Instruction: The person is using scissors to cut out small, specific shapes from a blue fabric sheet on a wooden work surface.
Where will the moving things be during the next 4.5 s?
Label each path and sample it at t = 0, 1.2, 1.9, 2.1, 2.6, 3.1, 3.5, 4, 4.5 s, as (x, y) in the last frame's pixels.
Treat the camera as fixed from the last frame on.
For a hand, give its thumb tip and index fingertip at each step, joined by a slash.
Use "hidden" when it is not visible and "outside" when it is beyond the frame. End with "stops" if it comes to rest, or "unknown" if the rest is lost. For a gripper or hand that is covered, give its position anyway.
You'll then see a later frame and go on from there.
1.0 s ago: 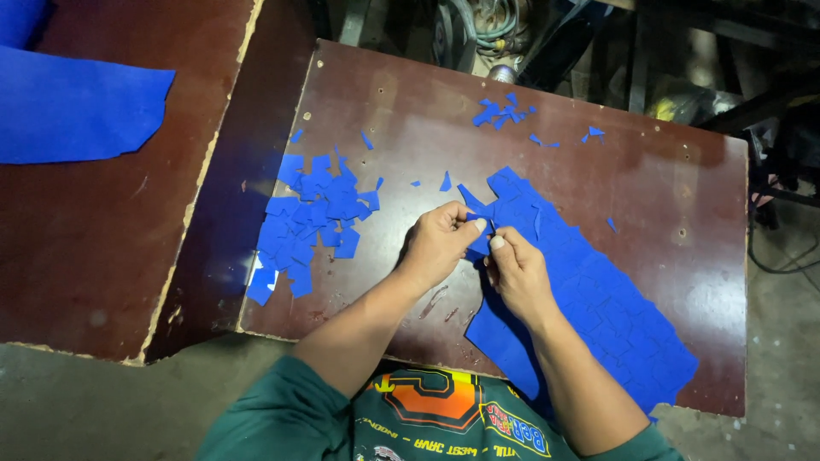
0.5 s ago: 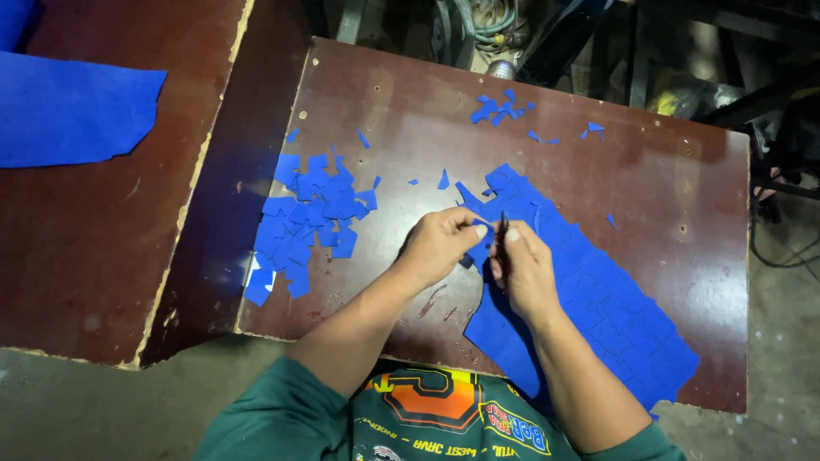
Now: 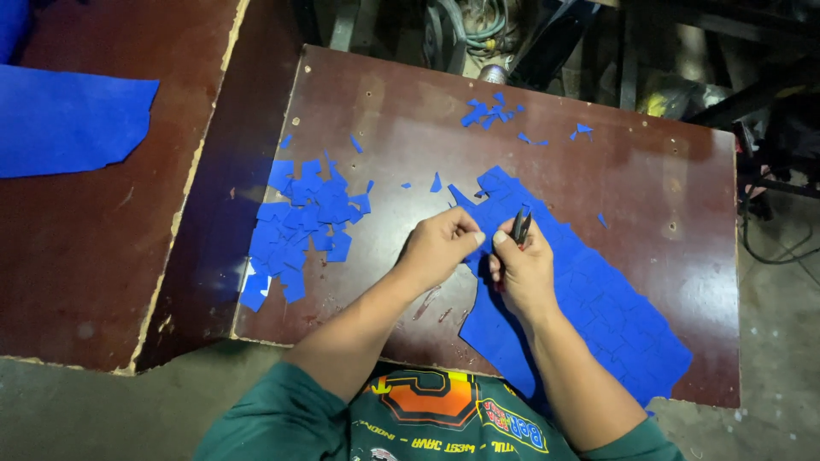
small black snip scissors: (520, 229) (481, 237) (481, 235) (483, 234) (483, 232) (485, 232) (505, 225) (501, 244) (481, 241)
left hand: (477, 241)/(477, 235) (460, 214)/(461, 216) (459, 216)/(461, 217) (460, 215)/(461, 217) (466, 220)/(465, 222) (467, 229)/(466, 230) (472, 242)/(481, 228) (471, 228)/(472, 225) (462, 217)/(461, 214)
right hand: (496, 232)/(503, 229) (488, 239)/(470, 240) (487, 239)/(470, 242) (486, 239)/(471, 244) (488, 237)/(475, 250) (486, 235)/(479, 259) (488, 236)/(485, 228) (507, 228)/(486, 226) (487, 240)/(468, 241)

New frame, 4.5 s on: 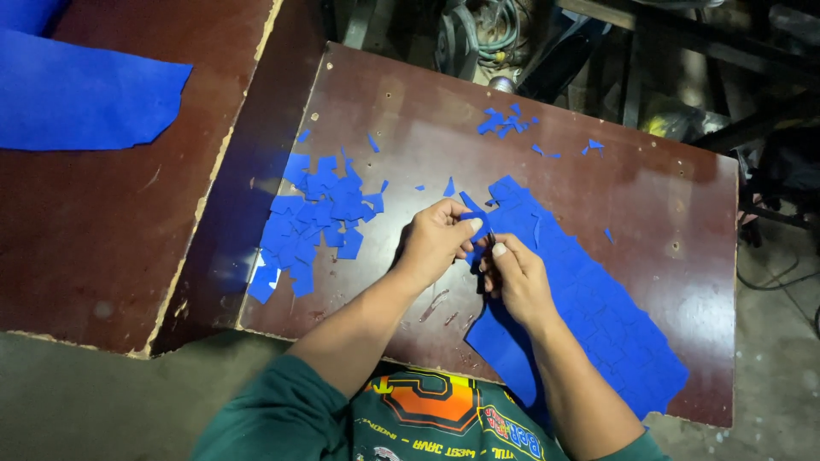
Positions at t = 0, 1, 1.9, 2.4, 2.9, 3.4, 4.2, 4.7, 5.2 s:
small black snip scissors: (492, 247) (489, 243) (493, 241) (494, 240) (508, 238) (499, 242) (518, 249) (518, 244) (543, 241)
blue fabric sheet with scored shapes: (577, 303) (575, 303) (576, 302) (577, 301) (579, 302) (579, 302) (582, 305) (579, 304) (606, 311)
small blue fabric cutout: hidden (478, 233) (481, 240) (482, 241) (472, 220) (434, 209) (379, 194) stops
left hand: (476, 222)/(474, 219) (477, 221)/(475, 219) (481, 226)/(479, 229) (484, 232)/(482, 234) (474, 223)/(477, 220) (409, 193)/(415, 182) (477, 253)/(479, 227) (473, 254)/(473, 226) (487, 264)/(475, 234)
right hand: (498, 247)/(479, 246) (495, 246)/(479, 249) (495, 243)/(481, 253) (497, 242)/(482, 252) (515, 235)/(495, 236) (506, 236)/(486, 237) (510, 261)/(517, 242) (508, 255)/(517, 233) (534, 254)/(533, 230)

